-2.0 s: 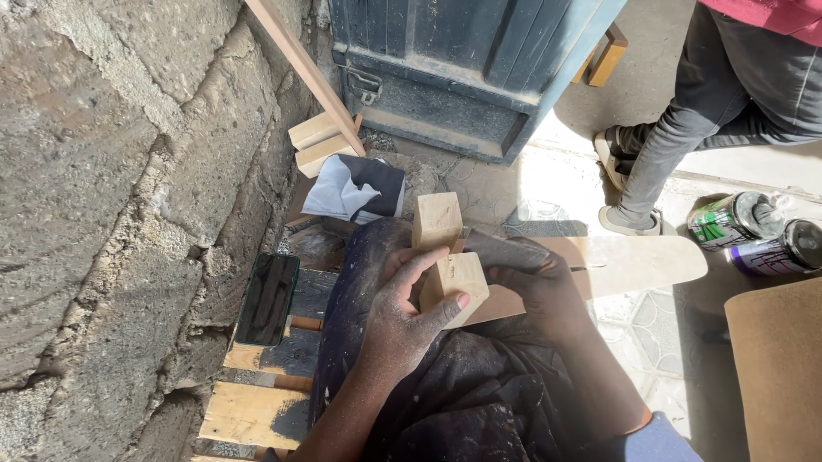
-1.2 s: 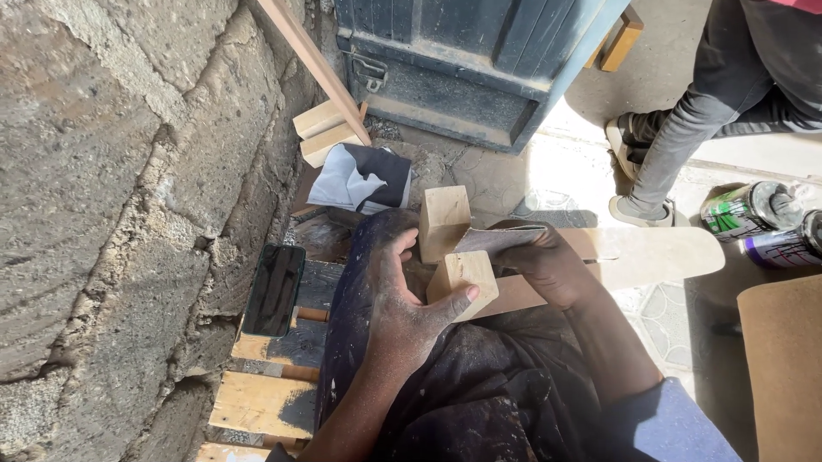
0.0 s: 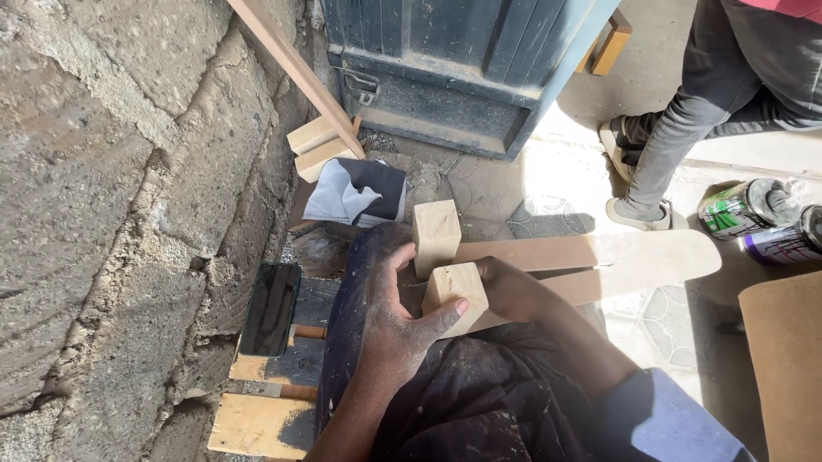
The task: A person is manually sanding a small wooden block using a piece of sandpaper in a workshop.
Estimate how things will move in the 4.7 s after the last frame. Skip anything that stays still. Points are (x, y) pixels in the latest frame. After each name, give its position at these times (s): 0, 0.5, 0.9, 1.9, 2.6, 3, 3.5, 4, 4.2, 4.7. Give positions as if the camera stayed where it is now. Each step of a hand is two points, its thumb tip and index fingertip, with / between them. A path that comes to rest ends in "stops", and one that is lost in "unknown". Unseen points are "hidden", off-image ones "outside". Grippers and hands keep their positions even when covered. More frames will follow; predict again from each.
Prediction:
forked wooden piece with two block ends: (514, 254) (507, 298) (503, 270) (491, 262) (508, 256) (480, 226) (477, 226) (481, 225) (480, 225) (495, 230)
folded gray sandpaper: (478, 261) (474, 257) (506, 234) (543, 284) (487, 323) (472, 350) (472, 319) (476, 325) (480, 344) (430, 310)
left hand: (459, 304)/(412, 247) (465, 310)/(416, 250) (459, 300)/(419, 251) (445, 265)/(461, 265) (448, 250)/(468, 257) (455, 271)/(464, 269) (465, 278)/(460, 299) (477, 283)/(464, 284) (447, 266)/(469, 279) (439, 274)/(451, 269)
right hand: (483, 273)/(465, 251) (468, 277)/(441, 254) (513, 254)/(501, 239) (542, 290)/(526, 244) (461, 361)/(470, 283) (448, 394)/(466, 306) (451, 355)/(467, 291) (454, 363)/(475, 292) (458, 382)/(478, 305) (408, 351)/(432, 277)

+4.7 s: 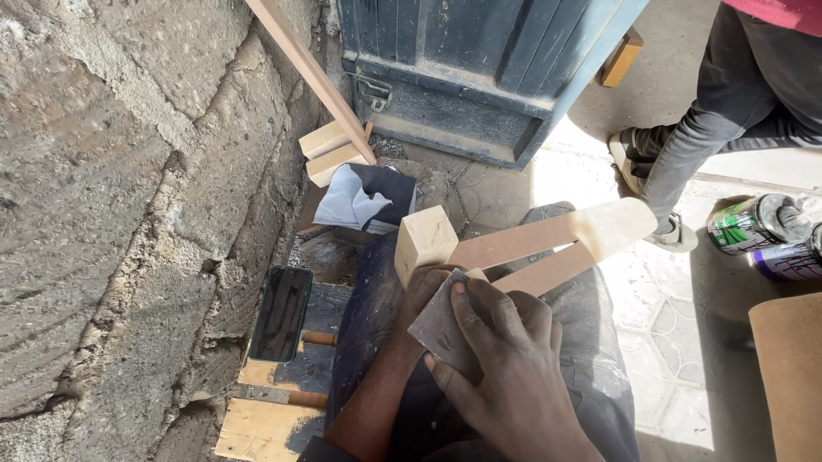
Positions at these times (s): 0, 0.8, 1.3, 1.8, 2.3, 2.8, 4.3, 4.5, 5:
forked wooden piece with two block ends: (514, 244) (516, 251) (528, 259) stops
folded gray sandpaper: (452, 325) (505, 373) (551, 323) (552, 329) (540, 344) (534, 339) (548, 335) (542, 341) (544, 345)
left hand: (456, 286)/(468, 281) (455, 281)/(470, 286) (474, 291)/(480, 268) (467, 263)/(480, 275) (469, 260)/(462, 300) (472, 282)/(479, 277) (494, 311)/(484, 274) (486, 290)/(480, 277) (481, 292)/(485, 277)
right hand: (429, 366)/(454, 291) (484, 415)/(505, 329) (516, 343)/(553, 272) (538, 334)/(554, 272) (526, 324)/(549, 273) (520, 318)/(547, 269) (531, 301)/(554, 263) (527, 310)/(549, 270) (529, 313)/(546, 274)

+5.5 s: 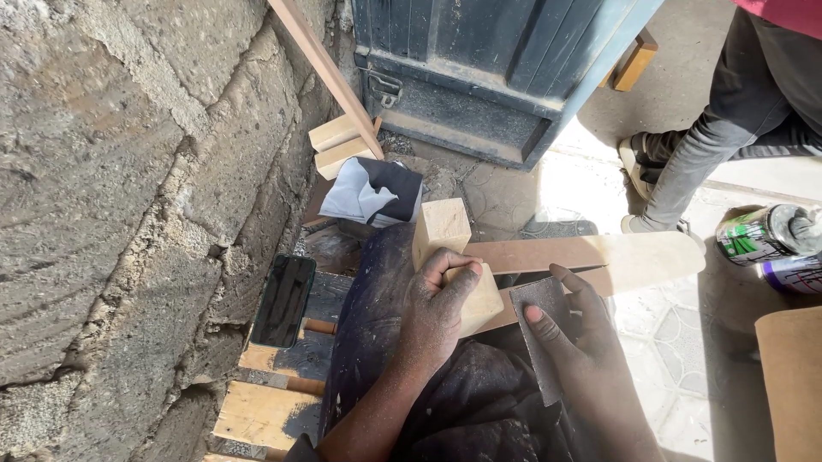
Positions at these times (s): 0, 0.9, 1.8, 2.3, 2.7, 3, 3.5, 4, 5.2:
folded gray sandpaper: (545, 335) (533, 336) (538, 337) (530, 348) (498, 321) (503, 360) (506, 348) (505, 345) (507, 375)
left hand: (476, 266)/(481, 272) (469, 262)/(465, 283) (462, 261)/(482, 267) (462, 249)/(487, 278) (461, 272)/(466, 300) (462, 273)/(490, 290) (467, 278)/(493, 295) (463, 275)/(488, 293) (461, 269)/(487, 287)
right hand: (530, 302)/(548, 266) (514, 306)/(535, 268) (518, 305)/(539, 269) (506, 309)/(530, 289) (474, 280)/(519, 279) (477, 318)/(520, 313) (480, 302)/(523, 302) (479, 300)/(519, 296) (481, 328)/(521, 328)

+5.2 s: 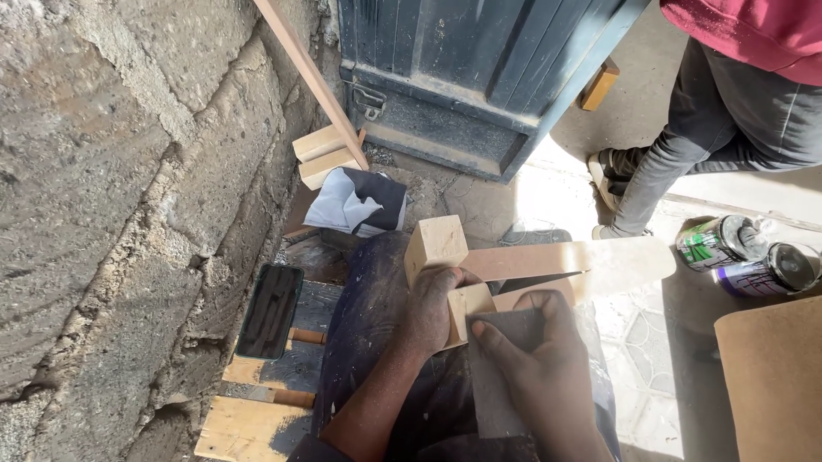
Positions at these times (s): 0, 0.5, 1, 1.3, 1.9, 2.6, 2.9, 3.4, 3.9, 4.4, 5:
folded gray sandpaper: (505, 370) (509, 335) (501, 373) (504, 355) (568, 342) (508, 376) (486, 379) (449, 358) (440, 346) (444, 357) (444, 369)
left hand: (454, 272)/(479, 289) (459, 280)/(476, 301) (456, 284)/(477, 295) (456, 285)/(478, 295) (471, 313)/(477, 283) (438, 264)/(475, 283) (452, 262)/(473, 281) (439, 257)/(474, 285) (435, 254)/(470, 277) (449, 264)/(475, 285) (446, 264)/(473, 290)
right hand: (478, 325)/(516, 324) (484, 288)/(520, 289) (478, 332)/(517, 324) (481, 312)/(516, 306) (556, 338)/(561, 315) (480, 417)/(479, 334) (465, 416)/(475, 328) (437, 387)/(450, 321) (425, 368)/(445, 304) (428, 392)/(450, 313) (434, 407)/(451, 328)

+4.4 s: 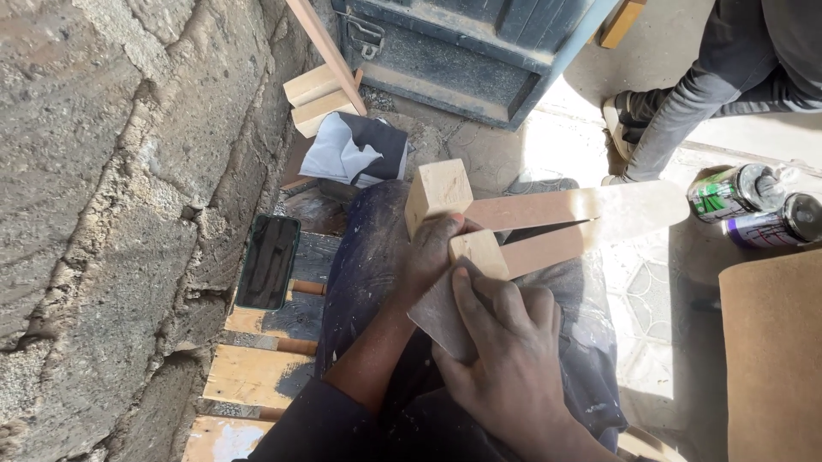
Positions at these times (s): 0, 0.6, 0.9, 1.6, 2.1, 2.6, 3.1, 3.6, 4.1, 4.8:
forked wooden piece with two block ends: (518, 212) (516, 209) (519, 209) (524, 209) (519, 212) (532, 213) (559, 213) (564, 213) (566, 213) (570, 213)
folded gray sandpaper: (452, 312) (452, 324) (445, 282) (464, 278) (475, 313) (495, 260) (558, 273) (568, 279) (580, 280) (573, 282)
left hand: (457, 214)/(484, 237) (455, 215)/(482, 243) (457, 216)/(479, 243) (463, 222)/(467, 252) (478, 238)/(482, 243) (465, 222)/(484, 232) (500, 253)/(485, 233) (485, 221)/(493, 227) (499, 235)/(497, 228) (507, 238)/(503, 228)
right hand: (434, 346)/(459, 267) (440, 361)/(460, 282) (436, 316)/(457, 240) (443, 303)/(476, 235) (450, 344)/(482, 270) (468, 284)/(490, 226) (544, 239)/(511, 266) (566, 243)/(544, 280) (585, 248)/(566, 270) (575, 252)/(556, 272)

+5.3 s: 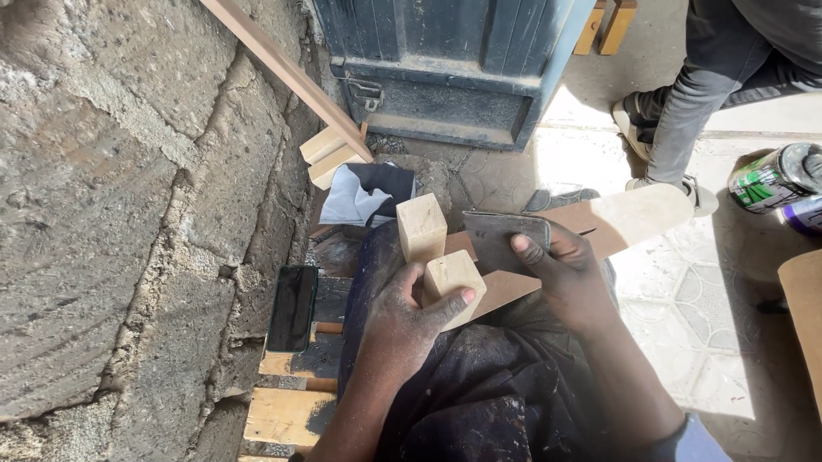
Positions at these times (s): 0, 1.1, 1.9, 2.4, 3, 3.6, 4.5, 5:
forked wooden piece with two block ends: (507, 280) (502, 281) (523, 231) (520, 229) (518, 230) (533, 228) (508, 234) (505, 234)
folded gray sandpaper: (503, 241) (472, 236) (490, 261) (472, 272) (475, 269) (499, 271) (506, 285) (540, 285)
left hand: (469, 292)/(448, 292) (460, 299)/(455, 291) (459, 273)/(437, 251) (451, 278)/(448, 256) (452, 268)/(451, 259) (450, 275)/(457, 256) (459, 246)/(471, 257) (460, 251)/(454, 274)
right hand: (515, 240)/(494, 235) (475, 253)/(473, 254) (492, 276)/(494, 302) (484, 310)/(478, 261) (476, 300)/(480, 249) (524, 261)/(502, 260) (512, 275)/(514, 268) (558, 274)/(557, 243)

